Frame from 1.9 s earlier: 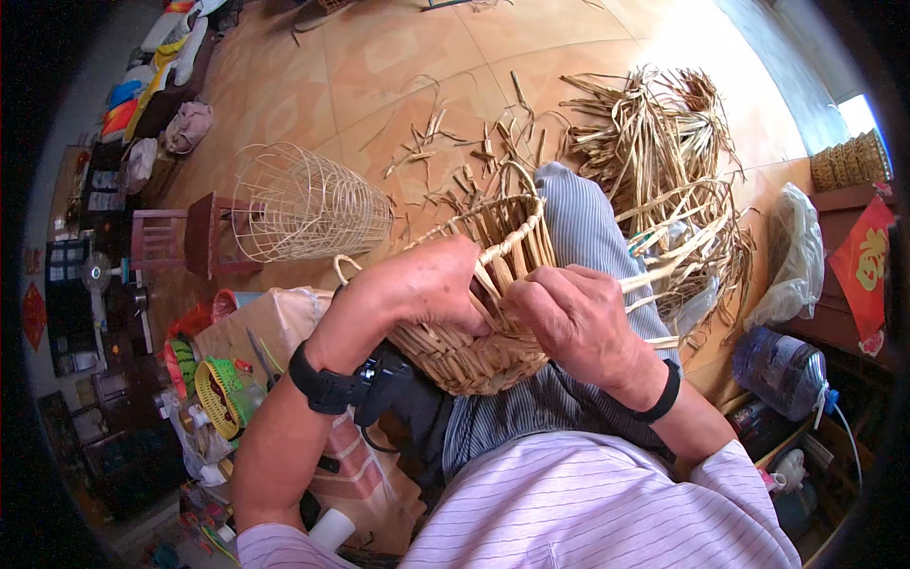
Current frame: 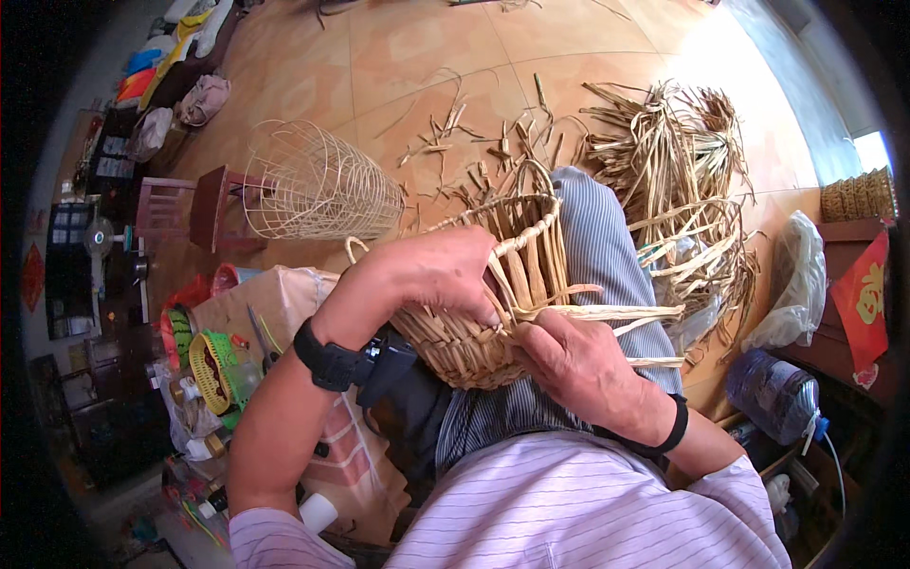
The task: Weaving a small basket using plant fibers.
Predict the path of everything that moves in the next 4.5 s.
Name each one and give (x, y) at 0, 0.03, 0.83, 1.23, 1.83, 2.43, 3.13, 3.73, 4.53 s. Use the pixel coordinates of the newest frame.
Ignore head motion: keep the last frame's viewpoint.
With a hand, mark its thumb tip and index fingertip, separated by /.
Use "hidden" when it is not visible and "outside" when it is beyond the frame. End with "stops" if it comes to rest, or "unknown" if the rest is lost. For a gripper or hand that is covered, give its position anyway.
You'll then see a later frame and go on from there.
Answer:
long dried fiber strand: (640, 361) (640, 361) (638, 252) (654, 317) (651, 322) (645, 327) (646, 341) (539, 289) (537, 290)
left hand: (489, 328)/(493, 295) (491, 330)/(498, 295) (496, 319)/(497, 289) (501, 317)/(491, 301) (508, 296)/(493, 281) (509, 296)/(506, 285) (521, 272)/(520, 267) (526, 265)/(521, 265) (535, 268)/(527, 263)
right hand: (528, 362)/(533, 348) (528, 363)/(533, 350) (535, 315)/(543, 301) (535, 323)/(548, 310) (530, 318)/(541, 302) (537, 320)/(534, 295) (544, 316)/(531, 294) (548, 297)/(537, 282) (545, 302)/(544, 290)

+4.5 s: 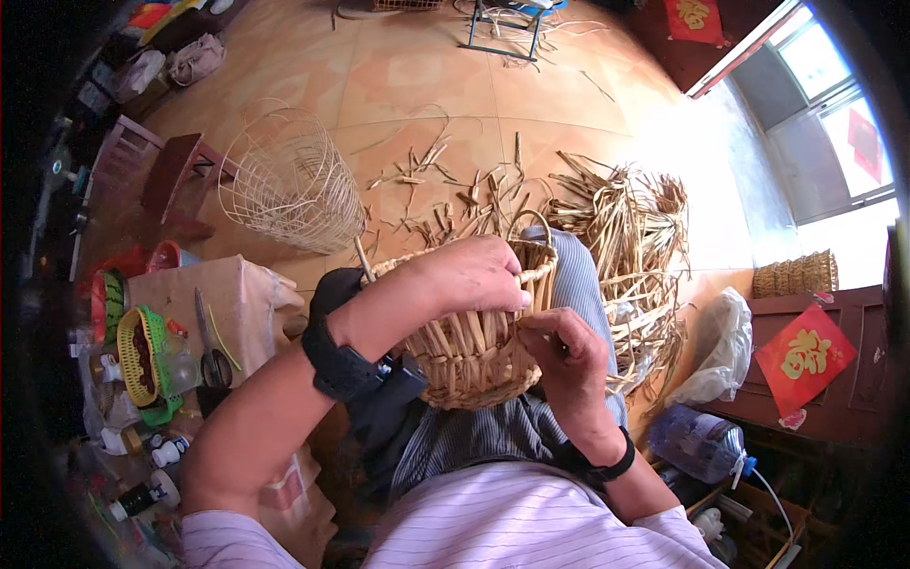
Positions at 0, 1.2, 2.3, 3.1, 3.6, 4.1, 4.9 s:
long dried fiber strand: (520, 326) (614, 381) (643, 381) (524, 339) (510, 348) (507, 360) (495, 362)
left hand: (523, 306)/(509, 302) (505, 295)/(501, 309) (488, 340)/(482, 336) (484, 342)/(494, 333) (479, 333)/(482, 331) (465, 330)/(470, 328) (423, 321)/(424, 318)
right hand: (526, 337)/(529, 326) (518, 334)/(530, 332) (530, 360)/(543, 352) (546, 372)/(550, 356) (548, 395)/(548, 366) (538, 415)/(533, 374) (552, 421)/(542, 397)

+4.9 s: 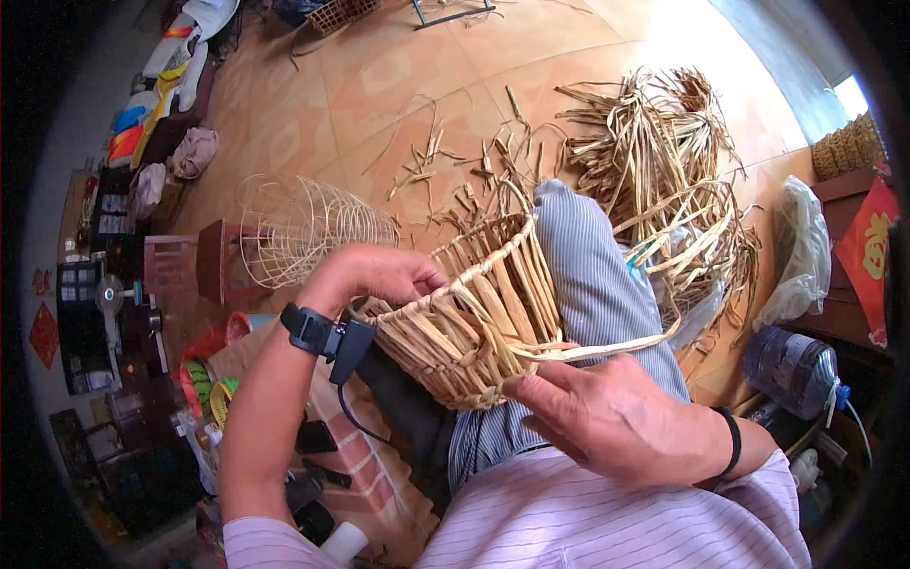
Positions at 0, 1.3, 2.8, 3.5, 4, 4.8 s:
long dried fiber strand: (503, 356) (400, 236) (503, 320) (506, 321) (504, 321) (512, 311)
left hand: (437, 326)/(446, 319) (381, 203)/(391, 187) (500, 328)/(494, 305) (494, 329)/(489, 311) (494, 326)/(488, 309) (504, 325)/(498, 307)
right hand: (551, 418)/(533, 396) (449, 269)/(478, 264) (513, 332)/(526, 322) (514, 329)/(531, 324) (509, 335)/(531, 324) (519, 325)/(534, 308)

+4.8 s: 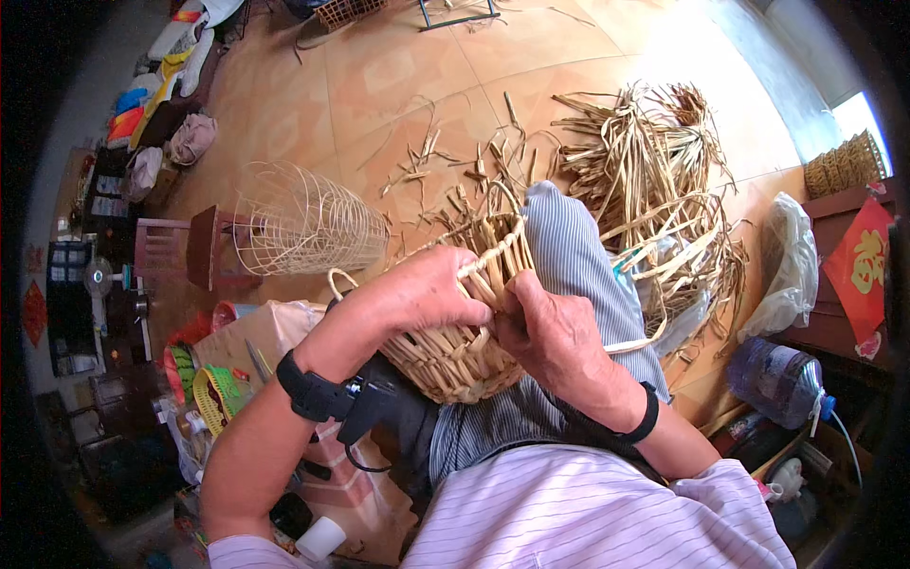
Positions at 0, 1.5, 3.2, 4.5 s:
long dried fiber strand: (498, 306) (502, 316) (504, 346) (473, 432)
left hand: (489, 318)/(483, 302) (477, 336)/(481, 321) (483, 340)/(488, 305) (473, 344)/(489, 306)
right hand: (503, 320)/(519, 303) (512, 332)/(505, 310) (523, 372)/(524, 343) (583, 481)/(560, 460)

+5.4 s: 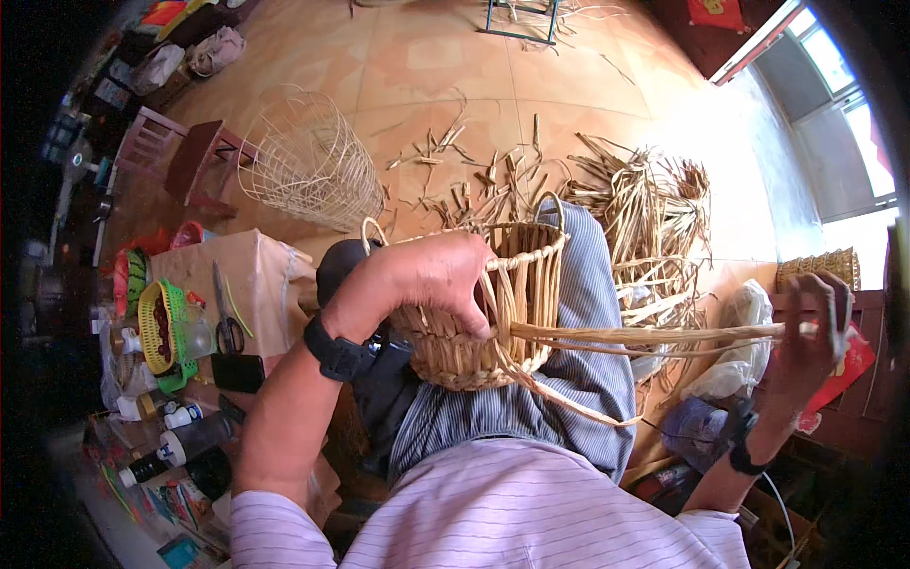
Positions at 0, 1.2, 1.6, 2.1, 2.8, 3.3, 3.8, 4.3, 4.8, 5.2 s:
long dried fiber strand: (647, 336) (614, 334) stops
long dried fiber strand: (569, 403) (616, 414) (642, 364) (629, 299) (617, 349) (618, 348) (612, 359) (613, 366) (612, 389) (615, 386)
left hand: (476, 333)/(487, 299) (492, 323)/(496, 299) (492, 320)/(495, 304) (496, 316)/(494, 307) (494, 304)/(478, 300) (519, 264)/(494, 304) (482, 316)/(490, 316) (478, 319)/(484, 316) (478, 327)/(491, 320) (473, 326)/(488, 317)
right hand: (789, 297)/(793, 294) (497, 389)/(509, 344) (519, 374)/(519, 354) (526, 352)/(517, 325) (514, 347)/(505, 311) (506, 324)/(506, 309) (519, 353)/(507, 318) (510, 321)/(511, 307) (523, 358)/(506, 314) (519, 342)/(511, 311)

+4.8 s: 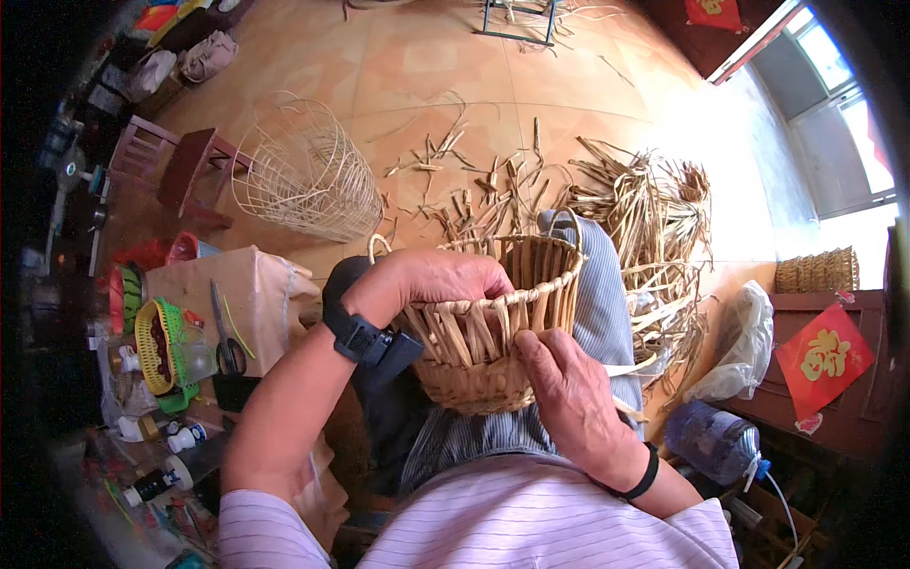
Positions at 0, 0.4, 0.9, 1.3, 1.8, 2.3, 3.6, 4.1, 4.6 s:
long dried fiber strand: (626, 408) (630, 406) (632, 401) (630, 392) (640, 400) (525, 350) (550, 345) (453, 261) (533, 144)
left hand: (490, 348)/(503, 339) (485, 347)/(499, 336) (490, 356)/(504, 347) (496, 349)/(507, 339) (497, 350)/(511, 343) (498, 344)/(507, 337) (474, 334)/(485, 326) (468, 237)/(459, 240) (476, 185)/(464, 181)
right hand: (538, 380)/(521, 337) (534, 364)/(527, 334) (525, 361)/(529, 342) (527, 365)/(522, 345) (536, 370)/(530, 340) (544, 381)/(544, 357) (552, 236)/(551, 233) (487, 279)/(522, 272) (557, 133)/(555, 123)

